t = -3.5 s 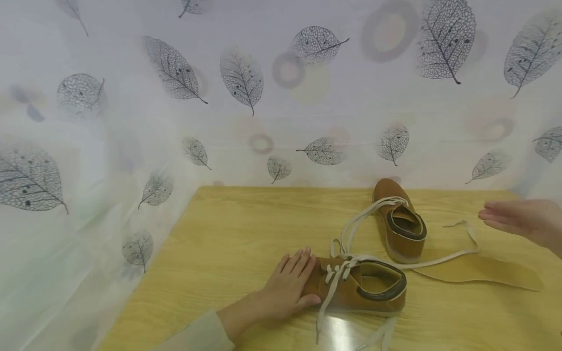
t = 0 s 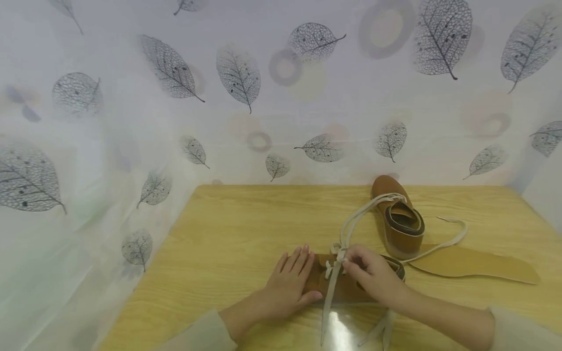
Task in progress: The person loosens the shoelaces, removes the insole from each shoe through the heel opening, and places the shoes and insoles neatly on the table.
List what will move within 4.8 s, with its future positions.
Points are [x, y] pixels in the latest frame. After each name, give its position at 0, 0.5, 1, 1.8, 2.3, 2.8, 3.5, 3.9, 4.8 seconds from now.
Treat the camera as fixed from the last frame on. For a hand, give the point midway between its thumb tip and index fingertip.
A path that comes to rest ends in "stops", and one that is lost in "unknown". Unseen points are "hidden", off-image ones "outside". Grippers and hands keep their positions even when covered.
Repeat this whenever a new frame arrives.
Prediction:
white shoelace: [338, 264] [338, 266] [336, 266] [328, 262] [324, 264] [337, 277] [354, 245] [352, 218] [334, 281]
right hand: [345, 267] [345, 273] [341, 273] [329, 260] [321, 259] [327, 280] [342, 227] [345, 166] [337, 306]

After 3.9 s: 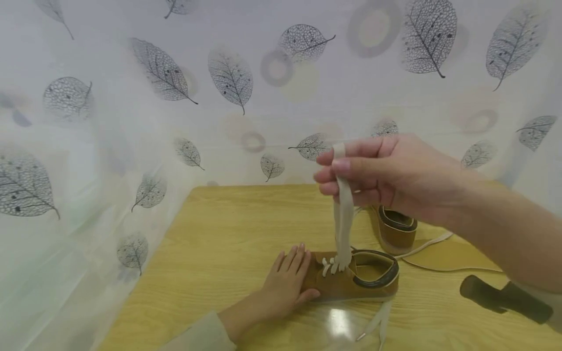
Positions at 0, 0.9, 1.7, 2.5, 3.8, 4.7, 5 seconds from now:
white shoelace: [343, 214] [328, 278] [328, 264] [330, 262] [339, 231] [325, 237] [325, 253]
right hand: [335, 164] [330, 302] [340, 268] [339, 264] [327, 166] [313, 137] [317, 170]

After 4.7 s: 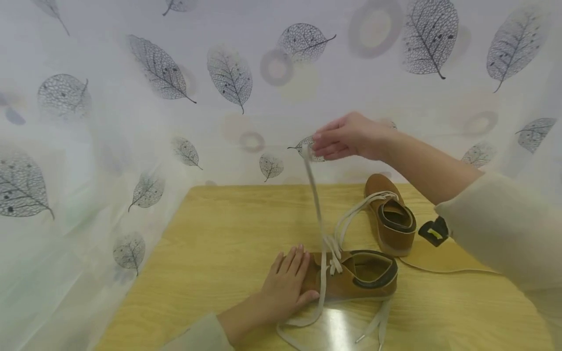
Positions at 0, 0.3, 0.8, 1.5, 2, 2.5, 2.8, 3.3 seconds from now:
white shoelace: [324, 239] [324, 255] [326, 260] stops
right hand: [314, 138] [317, 171] [326, 213] [357, 264] [367, 275] unknown

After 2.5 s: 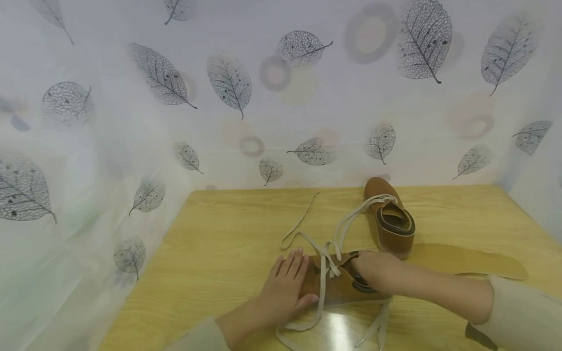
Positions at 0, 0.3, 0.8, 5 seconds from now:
tan insole: hidden [367, 272] [371, 268] [465, 303]
left hand: [313, 276] [313, 276] [313, 276] [324, 261]

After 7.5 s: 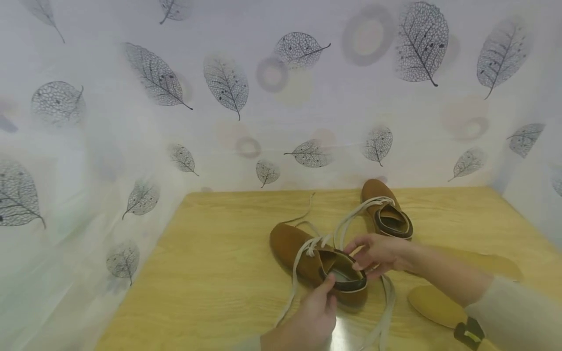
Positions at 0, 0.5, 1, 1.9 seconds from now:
brown leather shoe: [319, 262] [318, 248] [314, 233] [310, 219]
left hand: [324, 280] [309, 259] [301, 236] [298, 219]
right hand: [349, 263] [341, 259] [329, 242] [324, 224]

